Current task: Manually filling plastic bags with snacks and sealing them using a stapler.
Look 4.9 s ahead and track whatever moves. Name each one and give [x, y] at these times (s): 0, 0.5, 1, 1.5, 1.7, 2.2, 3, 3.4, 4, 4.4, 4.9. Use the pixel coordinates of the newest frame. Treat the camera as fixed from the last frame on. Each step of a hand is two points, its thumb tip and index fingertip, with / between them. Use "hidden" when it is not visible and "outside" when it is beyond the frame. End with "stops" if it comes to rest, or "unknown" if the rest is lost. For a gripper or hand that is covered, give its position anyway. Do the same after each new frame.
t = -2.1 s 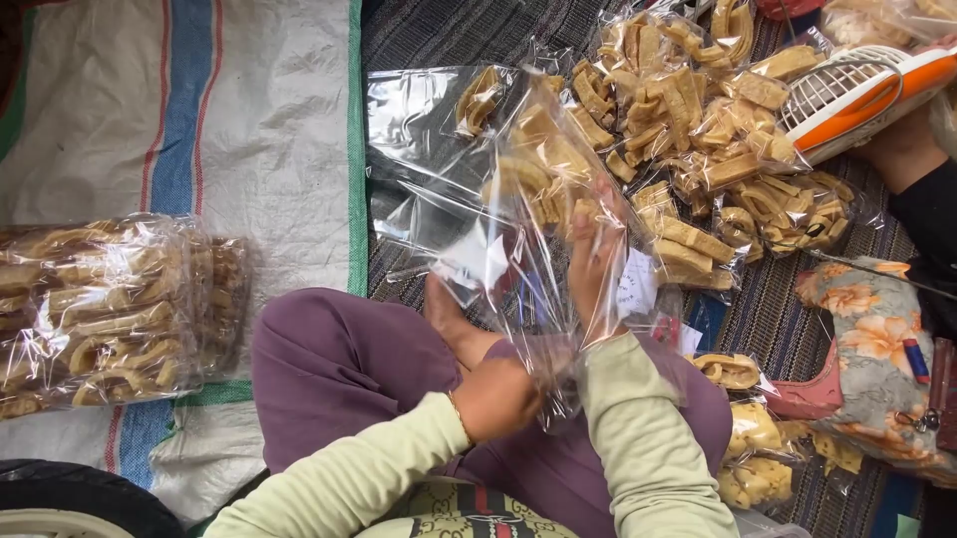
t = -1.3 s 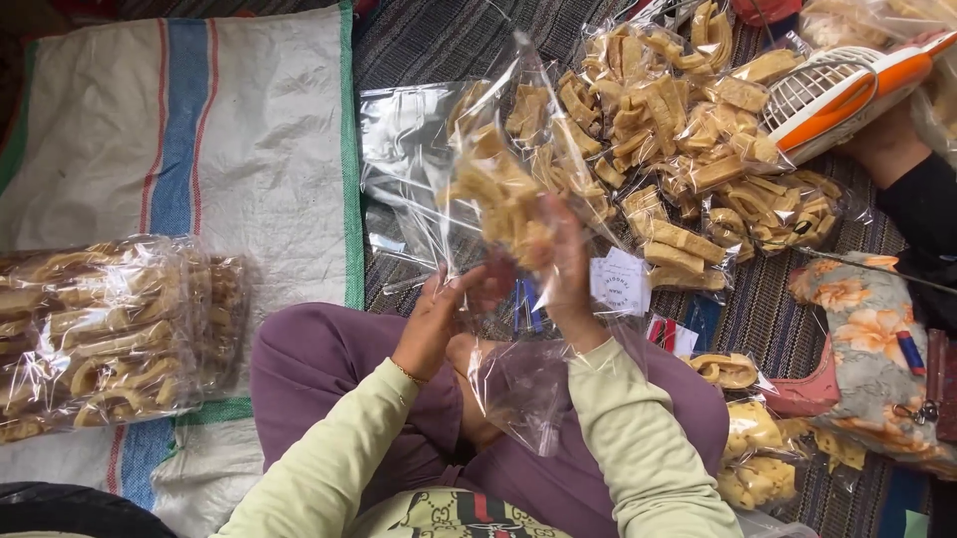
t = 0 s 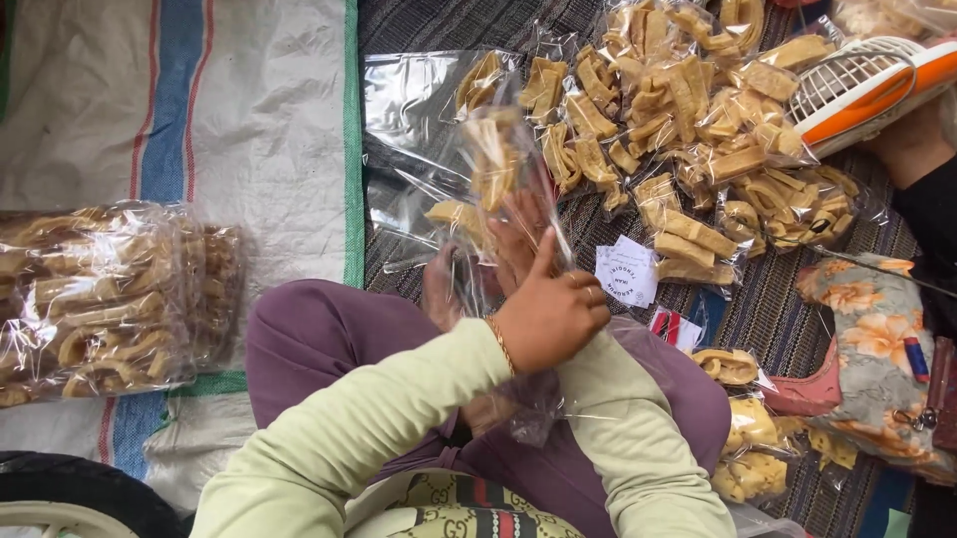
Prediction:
large clear plastic bag: [508, 262] [530, 262] [536, 276] [494, 256] [480, 248] [458, 242] [456, 257] [464, 270] [467, 263] [470, 248] [475, 279]
small packet of curved crackers: [486, 179] [532, 164] [518, 199] [525, 180] [517, 166] [475, 175] [468, 190] [464, 192] [479, 192] stops
left hand: [594, 312]/[599, 316] [442, 225]/[414, 218] [474, 288]/[484, 280] [390, 233]/[408, 226] [400, 231]/[409, 224] [453, 283]/[465, 278] [403, 241]/[400, 236] [401, 242]/[393, 229] [391, 236]/[391, 218] [405, 222]/[370, 196] [313, 303]/[291, 266]
right hand: [530, 234]/[520, 191] [543, 216]/[560, 190] [522, 245]/[533, 232] [519, 223]/[555, 201] [516, 210]/[546, 197] [491, 213]/[517, 194] [489, 230]/[501, 222] [473, 281]/[484, 234] [527, 421]/[518, 380] [652, 292]/[647, 260] [662, 285]/[683, 214]

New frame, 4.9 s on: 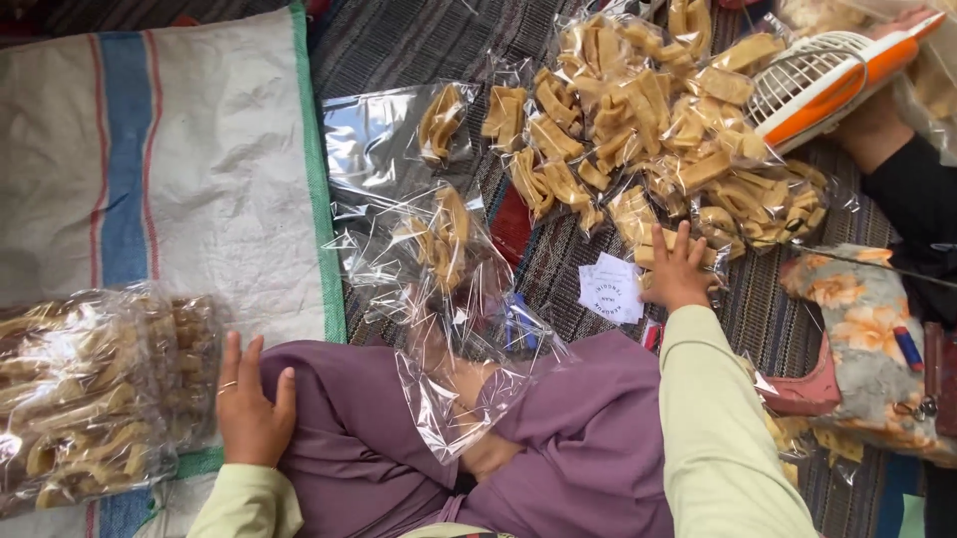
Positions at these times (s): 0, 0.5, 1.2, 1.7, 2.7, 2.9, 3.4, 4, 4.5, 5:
small packet of flat cracker strips: [676, 262] [655, 253] [618, 267] [530, 282] [442, 326] [438, 329] [428, 322] [433, 331] [434, 333] [434, 350]
left hand: [287, 374]/[258, 339] [301, 368]/[281, 339] [303, 361]/[285, 335] [524, 360]/[477, 274] [448, 341]/[372, 273] [445, 332]/[409, 293] [457, 353]/[369, 290] [451, 345]/[386, 293] [420, 355]/[405, 296] [382, 331]/[406, 334]
right hand: [645, 296]/[658, 222] [641, 237]/[662, 216] [606, 271]/[608, 225] [517, 295]/[552, 209] [474, 370]/[463, 314] [480, 376]/[470, 311] [464, 358]/[445, 315] [476, 361]/[468, 283] [472, 375]/[453, 303] [473, 395]/[445, 343]

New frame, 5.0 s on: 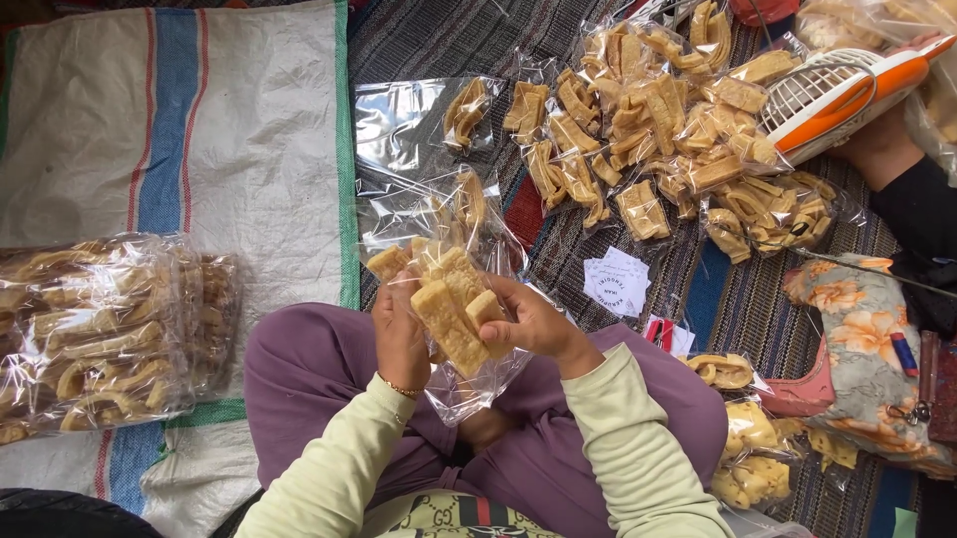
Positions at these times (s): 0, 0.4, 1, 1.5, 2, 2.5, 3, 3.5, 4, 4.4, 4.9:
large clear plastic bag: [467, 299] [467, 299] [467, 299] [467, 299] [467, 299] [467, 299] [473, 283] [472, 283] [471, 284] [461, 246] [450, 241]
small packet of flat cracker strips: [444, 299] [443, 299] [449, 304] [457, 294] [453, 300] [464, 291] [601, 209] [607, 208] [606, 208] [519, 358] [503, 313]
left hand: [399, 277]/[420, 284] [418, 292]/[426, 273] [431, 297]/[423, 274] [460, 294]/[405, 226] [432, 277]/[389, 235] [424, 289]/[382, 240] [511, 430]/[530, 398] [492, 429]/[505, 399] [483, 414]/[483, 362] [440, 324]/[447, 261] [424, 333]/[444, 264]
right hand: [476, 340]/[455, 293] [475, 344]/[456, 301] [470, 333]/[456, 265] [469, 333]/[460, 265] [469, 322]/[447, 265] [479, 307]/[466, 256] [615, 234]/[601, 188] [626, 231]/[613, 184] [622, 233]/[612, 184] [567, 356]/[495, 338] [502, 313]/[512, 293]

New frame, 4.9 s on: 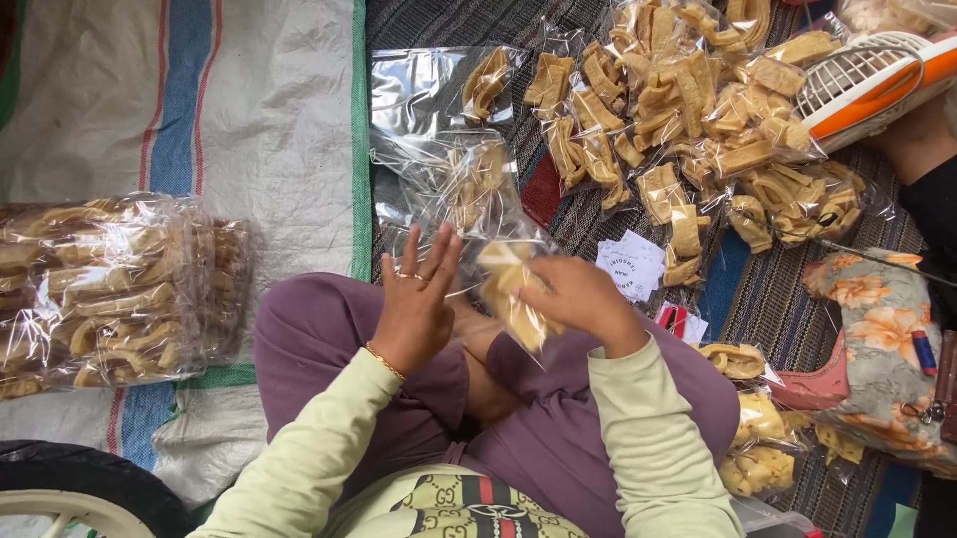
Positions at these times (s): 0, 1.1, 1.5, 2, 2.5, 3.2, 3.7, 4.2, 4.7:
large clear plastic bag: [478, 217] [515, 241] [524, 246] [527, 257] [548, 275] [544, 251] [547, 250] [544, 247] [536, 237]
small packet of curved crackers: [476, 184] [476, 184] [476, 184] [476, 184] [544, 161] [525, 135] [534, 154] [534, 146] [534, 146]
small packet of flat cracker strips: [519, 291] [494, 221] [505, 229] [500, 228] [513, 228] [507, 209] [510, 209] [516, 206] [493, 194]
left hand: [437, 308]/[462, 239] [547, 419]/[573, 372] [537, 414]/[567, 373] [548, 418]/[573, 385] [496, 239]/[468, 248] [494, 239]/[473, 239] [495, 239]/[492, 246] [499, 239]/[495, 242] [483, 234]/[483, 238]
right hand: [518, 292]/[528, 272] [489, 263]/[488, 227] [493, 278]/[503, 223] [521, 262]/[531, 217] [540, 251]/[555, 235] [532, 233]/[545, 203] [546, 243]/[555, 206] [520, 271]/[530, 277] [534, 247]/[546, 245]

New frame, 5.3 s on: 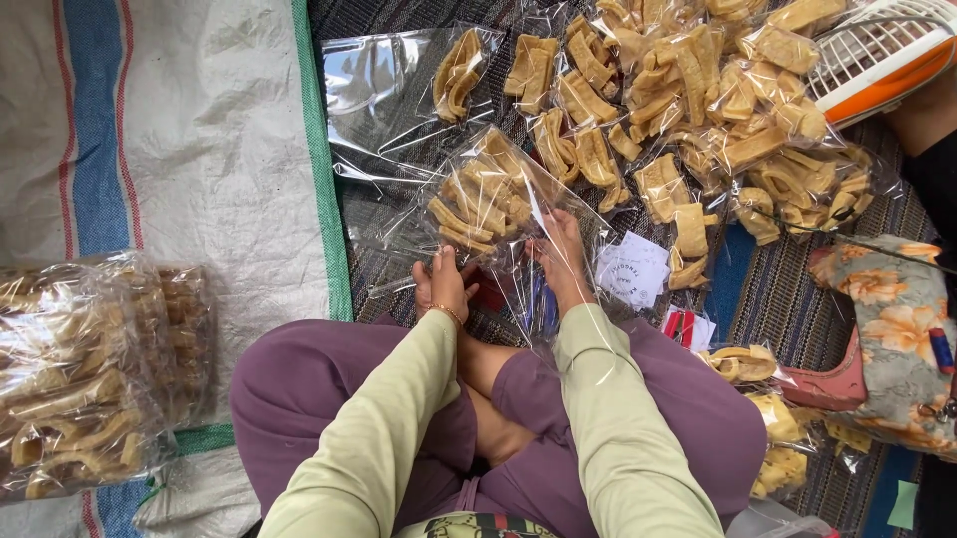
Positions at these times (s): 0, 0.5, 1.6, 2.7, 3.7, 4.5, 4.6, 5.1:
large clear plastic bag: [516, 239] [511, 233] [527, 244] [532, 266] [517, 271] stops
small packet of flat cracker strips: [476, 205] [470, 197] [477, 184] [469, 196] stops
small packet of curled crackers: [689, 245] [689, 245] [689, 245] [703, 235] [488, 341] [485, 304] [484, 296] [456, 329]
left hand: [447, 246]/[437, 247] [435, 246]/[433, 236] [449, 216]/[449, 217] [561, 452]/[574, 405] [479, 368]/[479, 318] [476, 379]/[397, 291] [493, 395]/[392, 293] [426, 353]/[435, 286]
right hand: [547, 215]/[556, 209] [548, 199]/[556, 187] [515, 368]/[506, 331] [712, 248]/[734, 202] [516, 393]/[510, 348] [519, 383]/[516, 344] [513, 373]/[529, 324] [507, 405]/[501, 338]

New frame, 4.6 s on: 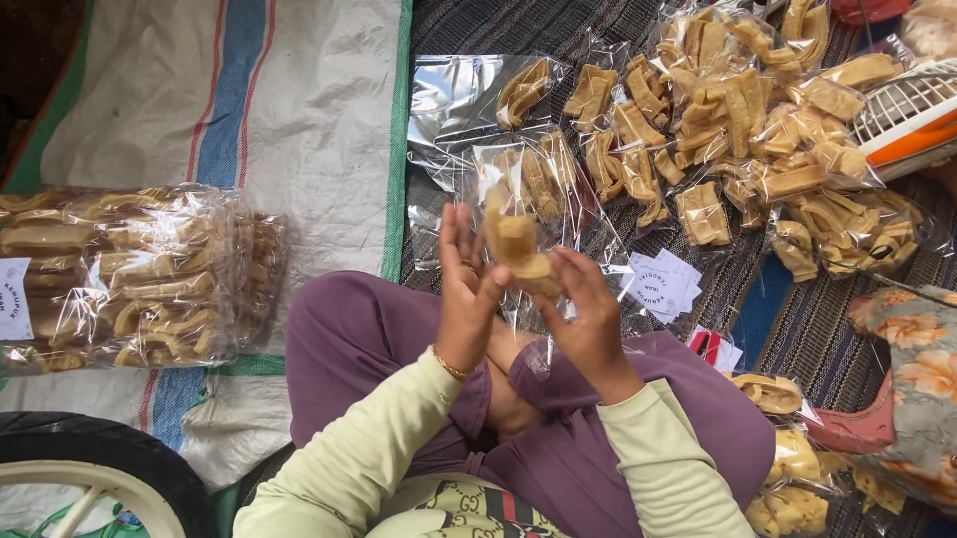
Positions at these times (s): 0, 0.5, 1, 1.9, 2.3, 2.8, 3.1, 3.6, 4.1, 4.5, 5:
large clear plastic bag: [546, 224] [546, 224] [546, 224] [546, 224] [546, 224] [544, 217] [545, 212] [542, 208] [515, 222] [524, 249] [507, 238]
small packet of curled crackers: [519, 247] [490, 273] [501, 269] [523, 259] [629, 217] [646, 258] [608, 273] [564, 302] [482, 228] [482, 213] [466, 205]
left hand: [511, 272]/[446, 203] [464, 247]/[480, 210] [463, 242]/[464, 222] [518, 236]/[522, 209] [594, 326]/[570, 257] [533, 285]/[549, 276] [495, 272]/[532, 225] [532, 318]/[579, 269] [535, 353]/[579, 311] [543, 404]/[588, 364] [526, 406]/[577, 358]
right hand: [532, 295]/[552, 253] [523, 319]/[526, 257] [523, 311]/[524, 269] [571, 288]/[578, 235] [673, 252]/[672, 212] [707, 282]/[697, 249] [649, 285]/[635, 257] [579, 307]/[581, 306] [508, 277]/[500, 254] [478, 242]/[472, 224] [437, 229]/[440, 214]

